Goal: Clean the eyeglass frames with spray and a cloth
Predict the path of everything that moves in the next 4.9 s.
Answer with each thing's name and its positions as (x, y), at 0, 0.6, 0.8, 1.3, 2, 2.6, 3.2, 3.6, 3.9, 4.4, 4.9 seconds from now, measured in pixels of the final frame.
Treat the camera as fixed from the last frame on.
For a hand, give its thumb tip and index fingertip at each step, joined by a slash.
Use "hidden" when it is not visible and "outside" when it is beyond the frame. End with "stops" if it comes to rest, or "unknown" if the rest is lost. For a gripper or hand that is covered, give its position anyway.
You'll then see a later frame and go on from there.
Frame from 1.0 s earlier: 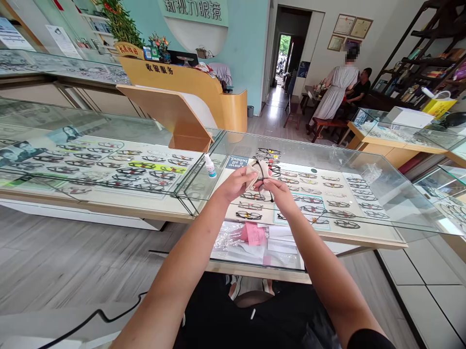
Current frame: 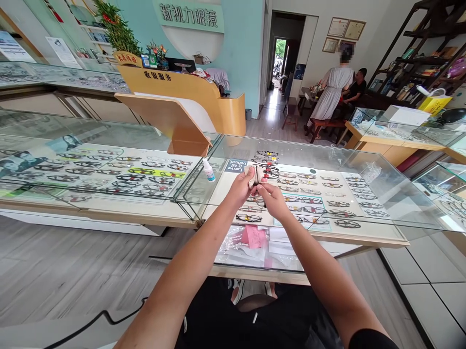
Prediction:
black-framed eyeglasses: (257, 179) (260, 177) (258, 182) (259, 178) (270, 176) stops
beige cleaning cloth: (253, 175) (253, 176) (252, 176) (252, 178) (256, 173) (260, 180) (265, 187) stops
left hand: (257, 166)/(259, 177) (262, 176)/(262, 178) (256, 167)/(259, 181) (259, 171)/(261, 180) (251, 164)/(261, 165) unknown
right hand: (257, 183)/(253, 195) (260, 181)/(254, 194) (258, 183)/(253, 196) (259, 183)/(254, 195) (273, 174)/(265, 185) (276, 173)/(265, 177) (274, 174)/(264, 179) (274, 173)/(264, 178) (272, 176)/(260, 181) (274, 173)/(264, 177) (274, 173)/(264, 178)

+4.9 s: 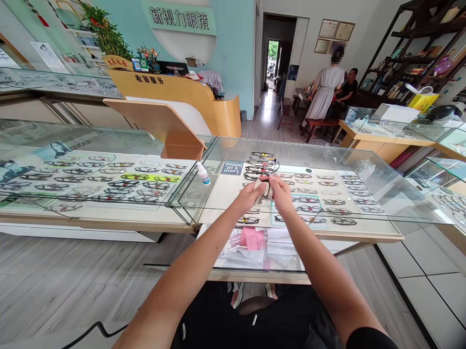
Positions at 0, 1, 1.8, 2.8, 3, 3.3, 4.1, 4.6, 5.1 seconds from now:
left hand: (268, 184)/(268, 191) (271, 188)/(271, 189) (267, 181)/(270, 189) (261, 177)/(266, 177) (265, 188)/(271, 178) (270, 186)/(272, 178) (268, 182)/(266, 189) (267, 181)/(269, 192) (269, 185)/(270, 186)

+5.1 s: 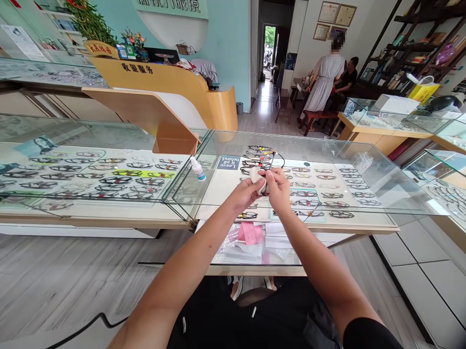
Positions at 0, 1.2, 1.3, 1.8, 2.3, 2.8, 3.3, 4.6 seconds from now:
black-framed eyeglasses: (269, 173) (274, 174) (274, 174) (268, 181) (263, 180) (262, 181) (253, 171) (254, 173)
beige cleaning cloth: (257, 178) (225, 168) (223, 168) (213, 180) stops
left hand: (266, 180)/(267, 181) (227, 172)/(222, 160) (225, 175)/(221, 161) (255, 179)/(240, 156) (261, 184)/(251, 165) (258, 180)/(248, 164) (247, 172)/(231, 159) (249, 176)/(232, 162)
right hand: (267, 171)/(257, 175) (284, 163)/(269, 172) (285, 161)/(268, 174) (278, 171)/(265, 187) (272, 177)/(264, 193) (274, 175)/(264, 188) (263, 178)/(268, 166) (264, 178)/(274, 170)

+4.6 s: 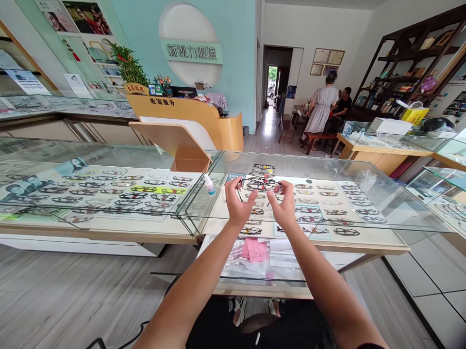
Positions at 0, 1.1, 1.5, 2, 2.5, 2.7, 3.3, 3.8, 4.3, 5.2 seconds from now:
black-framed eyeglasses: (260, 187) (262, 185) (262, 186) (262, 186) (263, 184) (265, 178) (266, 136) (263, 136) (266, 138) (262, 170)
left hand: (256, 190)/(242, 178) (258, 189)/(244, 177) (258, 189)/(243, 178) (259, 188)/(244, 178) (259, 188)/(245, 176) (261, 185)/(246, 171) (261, 142)/(241, 125) (259, 141)/(240, 125) (259, 142)/(242, 127) (257, 182)/(244, 168)
right hand: (269, 191)/(277, 184) (270, 190)/(279, 177) (270, 190)/(279, 177) (272, 189)/(279, 180) (272, 189)/(283, 178) (273, 185)/(285, 172) (278, 143)/(294, 126) (275, 143)/(287, 129) (277, 144)/(292, 127) (281, 177)/(280, 174)

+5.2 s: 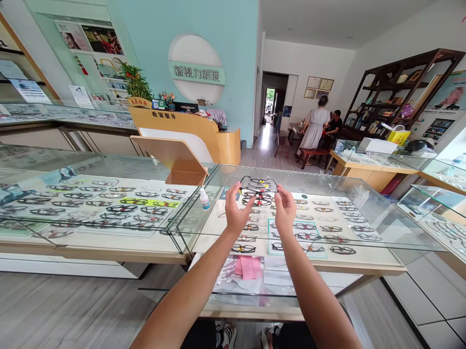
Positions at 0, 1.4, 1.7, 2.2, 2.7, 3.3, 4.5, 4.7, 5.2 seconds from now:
black-framed eyeglasses: (258, 186) (256, 192) (257, 195) (256, 195) (257, 195) (254, 196) (262, 200) (261, 200) (255, 198)
left hand: (254, 197)/(241, 184) (254, 197)/(243, 185) (255, 198)/(244, 186) (254, 198)/(242, 192) (255, 199)/(240, 186) (249, 194)/(238, 185) (262, 203)/(260, 205) (263, 203)/(260, 204) (255, 198)/(254, 199)
right hand: (277, 194)/(277, 190) (277, 193)/(274, 192) (278, 193)/(274, 192) (277, 193)/(274, 193) (276, 193)/(274, 193) (270, 197)/(267, 197) (263, 202)/(265, 203) (261, 204)/(262, 205) (287, 199)/(289, 197)

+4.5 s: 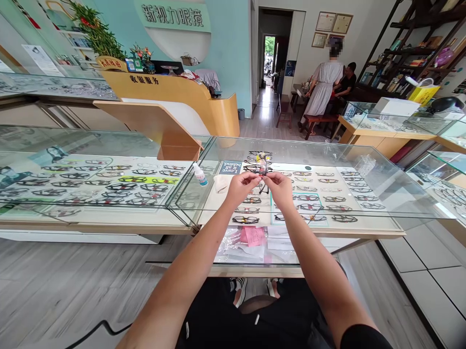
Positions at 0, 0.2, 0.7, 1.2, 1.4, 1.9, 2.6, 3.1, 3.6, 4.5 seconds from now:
black-framed eyeglasses: (262, 174) (261, 174) (254, 172) (259, 165) (260, 144) (262, 147) stops
left hand: (261, 178)/(259, 179) (262, 178)/(260, 178) (254, 173)/(252, 174) (255, 165)/(255, 165) (256, 147)/(256, 146) (259, 145)/(259, 145) (256, 142)/(259, 141) (188, 169)/(197, 167) (158, 187)/(146, 182) (159, 187)/(147, 181)
right hand: (262, 176)/(264, 177) (260, 179)/(262, 180) (289, 173)/(291, 170) (301, 179)/(312, 173) (301, 180)/(312, 173) (299, 179)/(311, 174) (299, 179)/(310, 174) (302, 181)/(312, 175) (301, 150)/(301, 155) (257, 147)/(260, 150)

